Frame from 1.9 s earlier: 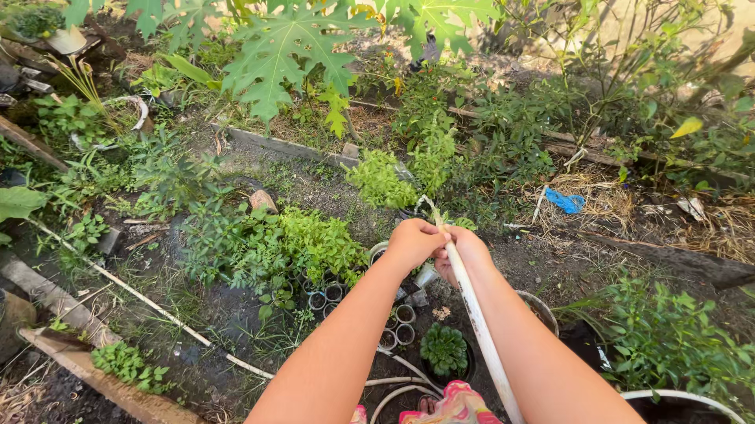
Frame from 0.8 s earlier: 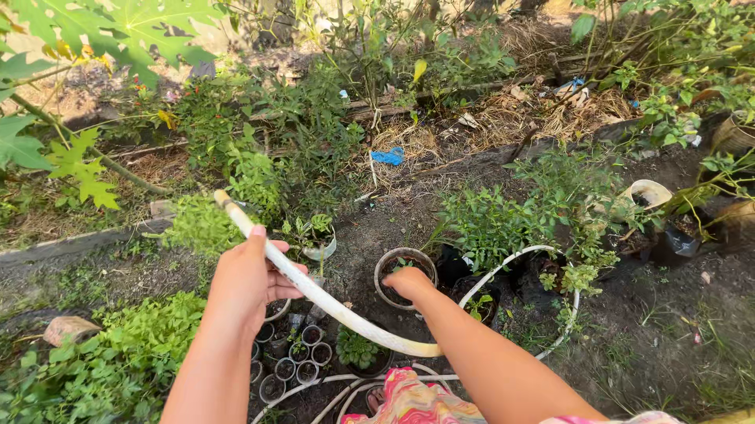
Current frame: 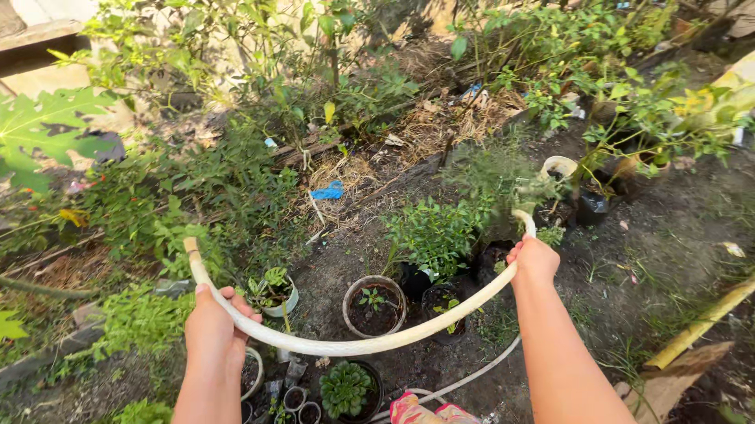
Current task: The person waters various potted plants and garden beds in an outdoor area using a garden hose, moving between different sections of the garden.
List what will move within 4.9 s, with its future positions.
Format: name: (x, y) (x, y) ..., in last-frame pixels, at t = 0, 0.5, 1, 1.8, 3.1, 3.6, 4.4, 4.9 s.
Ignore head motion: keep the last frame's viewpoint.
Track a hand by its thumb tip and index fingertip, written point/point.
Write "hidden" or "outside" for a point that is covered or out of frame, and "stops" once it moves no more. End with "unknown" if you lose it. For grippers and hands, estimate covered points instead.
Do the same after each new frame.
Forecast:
white garden hose: (342, 349) (412, 356) (369, 413) outside (265, 402) (276, 408) (268, 417) (287, 385)
left hand: (199, 289)/(229, 291) (284, 260)/(310, 271) (263, 280)/(284, 294) (167, 340)/(193, 347) (188, 360)/(206, 371) (206, 353)/(223, 371) (185, 387)/(204, 393) (221, 331)/(234, 338)
right hand: (526, 237)/(520, 242) (628, 314)/(616, 313) outside (352, 376)/(353, 376) (188, 349)/(194, 366) (211, 356)/(208, 374) (215, 363)/(219, 382) (237, 313)/(239, 335)

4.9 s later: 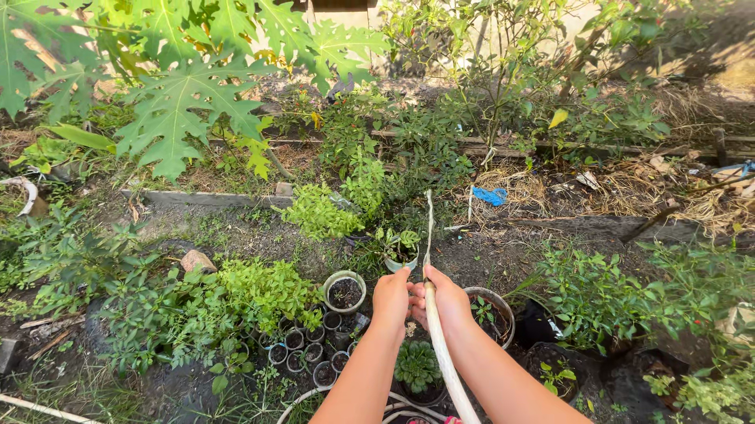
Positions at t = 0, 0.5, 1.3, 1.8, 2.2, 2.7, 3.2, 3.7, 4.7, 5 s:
white garden hose: (442, 353) (450, 353) (458, 342) (494, 342) (490, 341) (441, 332) (427, 340) (443, 353) (424, 341) (400, 337)
left hand: (405, 269)/(407, 279) (414, 270)/(416, 278) (425, 260)/(427, 264) (446, 258)/(446, 263) (449, 257)/(451, 263) (398, 251)/(401, 255) (386, 256)/(389, 261) (402, 267)/(403, 273) (384, 267)/(387, 271) (359, 261)/(360, 265)
right hand: (430, 265)/(424, 284) (441, 265)/(433, 275) (451, 254)/(443, 254) (495, 250)/(490, 254) (488, 251)/(482, 255) (425, 251)/(418, 255) (411, 261)/(406, 272) (429, 278)/(426, 290) (405, 269)/(402, 283) (378, 265)/(376, 282)

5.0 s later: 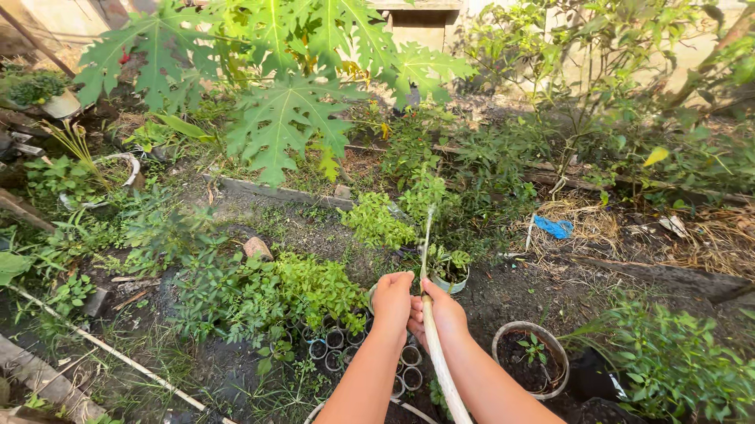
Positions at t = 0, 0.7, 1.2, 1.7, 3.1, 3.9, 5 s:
white garden hose: (439, 358) (336, 336) (325, 329) (340, 325) (395, 333) (407, 338) (403, 328)
left hand: (408, 273)/(408, 277) (334, 262)/(337, 259) (323, 250)/(324, 258) (341, 246)/(331, 268) (363, 233)/(366, 244) (363, 251)/(367, 260) (355, 251)/(360, 260)
right hand: (427, 280)/(422, 297) (336, 262)/(325, 272) (326, 253)/(315, 266) (334, 245)/(324, 260) (381, 241)/(374, 254) (389, 258)/(384, 270) (384, 249)/(380, 262)

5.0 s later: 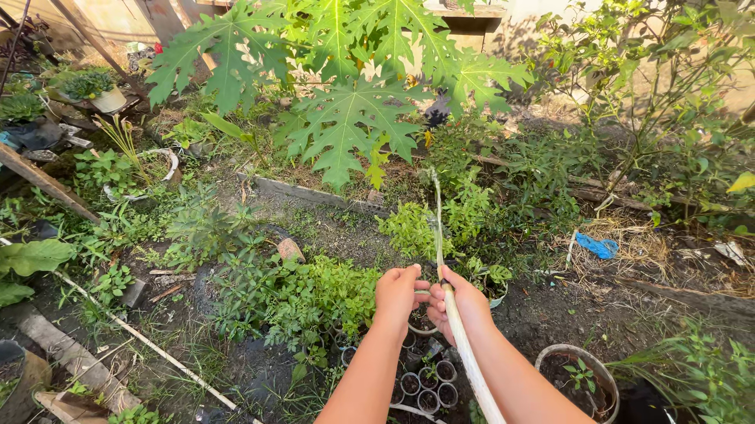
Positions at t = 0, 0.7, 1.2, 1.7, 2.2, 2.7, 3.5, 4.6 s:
white garden hose: (467, 353) (456, 354) (449, 352) (449, 355) (451, 357) (452, 356) (465, 362) (361, 399)
left hand: (417, 267)/(419, 276) outside/(413, 421) (406, 381)/(407, 374) (387, 268)/(372, 260) (373, 259)/(366, 255) (344, 275)/(342, 273) (340, 271)/(335, 267) (312, 333)/(306, 327)
right hand: (447, 267)/(444, 281) (428, 271)/(427, 283) (421, 275)/(419, 286) (416, 273)/(414, 284) (418, 274)/(417, 286) (419, 274)/(418, 284) (431, 273)/(428, 283) (325, 338)/(327, 361)

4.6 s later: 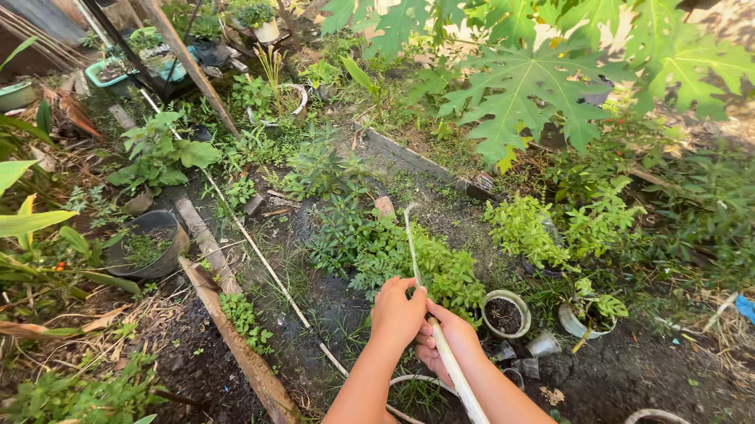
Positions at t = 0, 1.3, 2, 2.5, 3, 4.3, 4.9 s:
white garden hose: (454, 370) (477, 389) (401, 342) (369, 316) (349, 278) (297, 241) (288, 243)
left hand: (421, 291)/(412, 283) (425, 309)/(414, 302) (344, 268)/(341, 267) (301, 257)/(300, 256) (285, 221)/(282, 220) (278, 176)/(281, 177) (261, 177)/(264, 179)
right hand: (430, 300)/(429, 322) (439, 314)/(436, 329) (376, 268)/(374, 283) (341, 251)/(340, 261) (321, 218)/(321, 227) (301, 195)/(299, 201) (287, 199)/(285, 205)

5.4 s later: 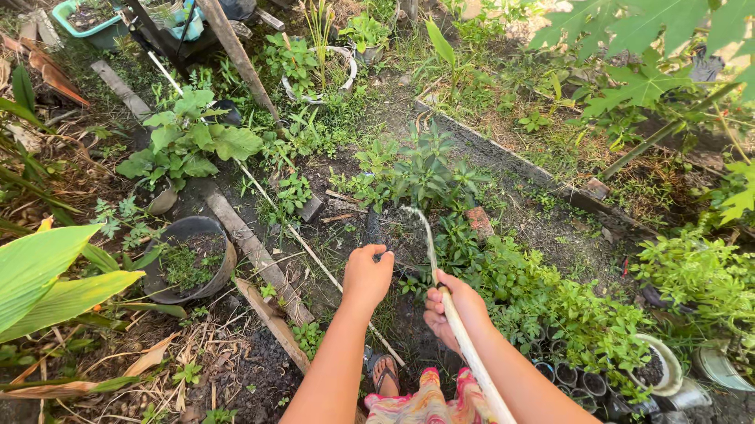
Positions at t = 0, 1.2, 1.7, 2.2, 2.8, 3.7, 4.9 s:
white garden hose: (472, 356) (475, 380) (475, 382) (469, 380) (490, 366) (464, 361) (425, 374)
left hand: (389, 254)/(380, 250) (399, 265)/(390, 260) (400, 264)/(392, 260) (401, 265)/(393, 262) (403, 260)/(396, 258) (404, 239)/(399, 236) (394, 252)/(391, 248)
right hand: (440, 271)/(439, 282) (439, 307)/(440, 320) (439, 312)/(440, 322) (430, 310)/(430, 320) (455, 289)/(454, 298) (446, 291)/(444, 301) (409, 312)/(408, 321)

